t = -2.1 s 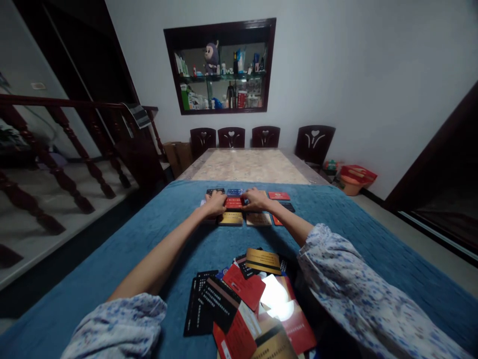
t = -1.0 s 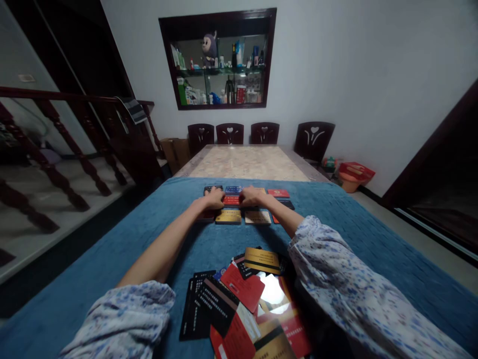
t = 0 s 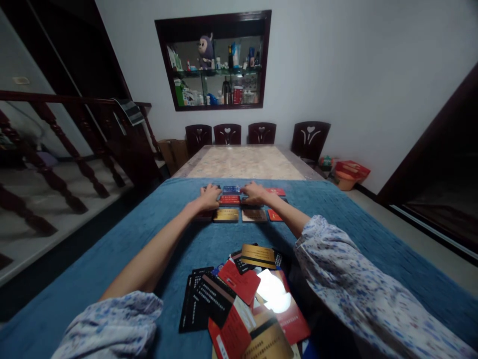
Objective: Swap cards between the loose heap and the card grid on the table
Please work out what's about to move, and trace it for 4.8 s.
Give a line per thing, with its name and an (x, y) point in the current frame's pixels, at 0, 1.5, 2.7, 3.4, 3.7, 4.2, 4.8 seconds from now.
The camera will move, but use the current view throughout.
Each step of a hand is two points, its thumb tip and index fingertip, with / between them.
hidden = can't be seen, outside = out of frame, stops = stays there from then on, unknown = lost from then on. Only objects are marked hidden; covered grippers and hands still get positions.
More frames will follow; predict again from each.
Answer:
gold card with black stripe: (258, 255) (258, 255) (256, 255) (257, 252) (258, 248) (253, 236) (251, 235)
left hand: (218, 203)/(223, 198) (238, 240)/(243, 240) (246, 261)/(250, 253) (244, 258)/(248, 252) (246, 249)/(248, 251) (239, 240)/(244, 241) (238, 240)/(244, 231)
right hand: (243, 202)/(241, 196) (273, 239)/(268, 239) (270, 270)/(266, 255) (272, 259)/(268, 257) (271, 250)/(269, 254) (268, 234)/(264, 235) (270, 240)/(262, 231)

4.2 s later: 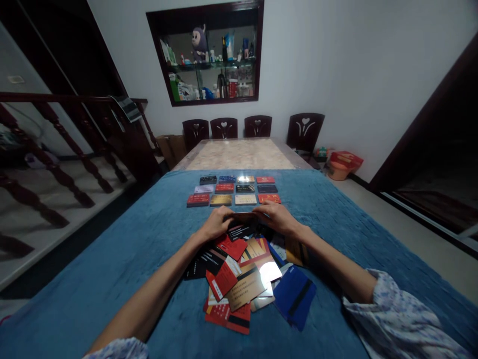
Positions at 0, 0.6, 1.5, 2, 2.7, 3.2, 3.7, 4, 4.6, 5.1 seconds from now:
gold card with black stripe: (243, 215) (242, 215) (242, 213) (237, 213) (222, 202) stops
left hand: (231, 219)/(236, 220) (231, 219)/(236, 211) (232, 222)/(236, 207) (227, 223)/(232, 209) (213, 210)/(219, 201) (211, 206)/(216, 199) (211, 206)/(216, 202) (211, 206)/(216, 201) (212, 206)/(217, 201) (213, 205)/(219, 196)
right hand: (256, 213)/(253, 214) (257, 218)/(251, 211) (254, 219)/(249, 206) (248, 221)/(246, 209) (232, 209)/(233, 202) (229, 205)/(230, 199) (230, 205)/(230, 201) (231, 207)/(230, 200) (233, 206)/(231, 202) (240, 201)/(236, 195)

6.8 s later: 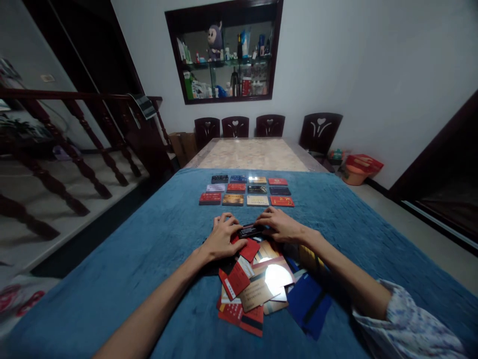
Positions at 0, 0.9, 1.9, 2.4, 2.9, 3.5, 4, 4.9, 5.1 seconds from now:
black card with white text: (250, 230) (249, 222) (250, 213) (249, 215) (244, 220) (240, 218) (241, 217) (241, 219) (239, 215)
left hand: (245, 242)/(246, 232) (235, 223)/(244, 220) (236, 219)/(241, 215) (233, 216)/(238, 210) (233, 219)/(239, 214) (226, 221)/(233, 213) (227, 224)/(233, 210) (229, 227)/(233, 215) (227, 224)/(231, 212)
right hand: (265, 233)/(253, 228) (261, 221)/(254, 220) (256, 214)/(255, 213) (255, 212)/(250, 211) (253, 217)/(248, 214) (254, 223)/(246, 213) (253, 226)/(247, 210) (251, 227)/(247, 213) (249, 224)/(245, 210)

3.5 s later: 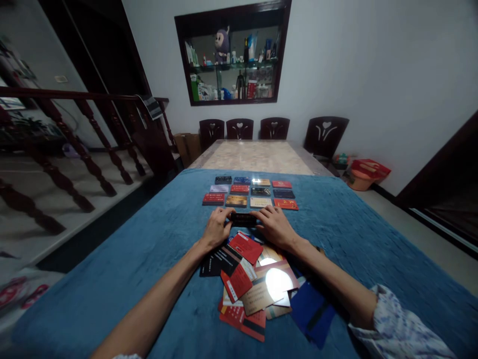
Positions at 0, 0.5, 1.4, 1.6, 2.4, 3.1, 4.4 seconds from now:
black card with white text: (243, 219) (244, 218) (244, 220) (242, 216) (226, 196) (223, 177) (224, 179)
left hand: (229, 222)/(236, 214) (230, 225)/(236, 211) (232, 228)/(236, 216) (230, 225)/(234, 212) (216, 202)/(221, 196) (214, 183)/(217, 179) (215, 184)/(219, 183)
right hand: (257, 225)/(249, 214) (256, 227)/(250, 211) (254, 228)/(250, 215) (252, 225)/(249, 212) (236, 202)/(235, 197) (232, 183)/(231, 179) (231, 185)/(231, 181)

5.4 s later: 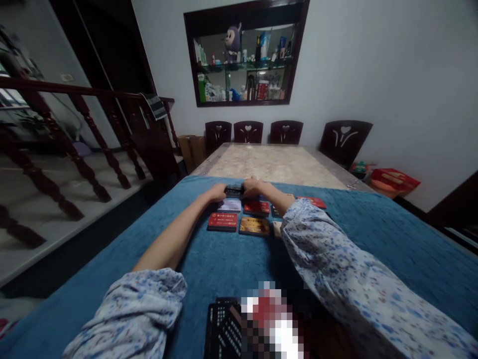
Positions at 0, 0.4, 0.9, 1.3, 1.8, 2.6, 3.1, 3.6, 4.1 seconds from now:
left hand: (222, 197)/(228, 194) (224, 196)/(228, 191) (227, 195)/(230, 192) (227, 195)/(231, 190) (227, 196)/(231, 187) (225, 192)/(228, 185) (228, 195)/(228, 199) (238, 226)/(238, 231) (255, 271)/(258, 278)
right hand: (241, 199)/(242, 193) (240, 198)/(241, 188) (240, 197)/(241, 189) (240, 197)/(241, 190) (240, 198)/(242, 192) (241, 193)/(243, 186) (256, 202)/(257, 202) (269, 233)/(271, 232) (287, 281)/(287, 274)

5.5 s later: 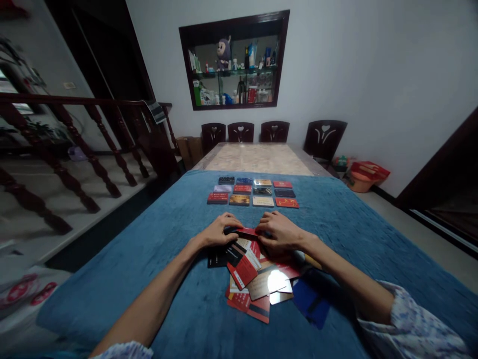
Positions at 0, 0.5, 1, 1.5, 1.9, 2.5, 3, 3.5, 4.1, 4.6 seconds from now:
red card with round logo: (247, 232) (247, 225) (250, 218) (255, 213) (247, 220) (245, 219) (244, 217) (244, 215) (250, 214) (264, 213)
left hand: (237, 236)/(245, 231) (237, 226)/(244, 226) (238, 224)/(243, 224) (237, 221)/(242, 218) (236, 219)/(242, 215) (234, 220)/(238, 215) (232, 224)/(238, 214) (235, 222)/(239, 208) (240, 222)/(245, 207) (253, 221)/(259, 209)
right hand: (259, 238)/(259, 237) (262, 230)/(259, 231) (263, 222)/(260, 223) (262, 212)/(259, 211) (247, 216)/(246, 216) (256, 219)/(251, 214) (258, 223)/(252, 211) (258, 221)/(252, 208) (262, 222)/(256, 206) (275, 222)/(270, 207)

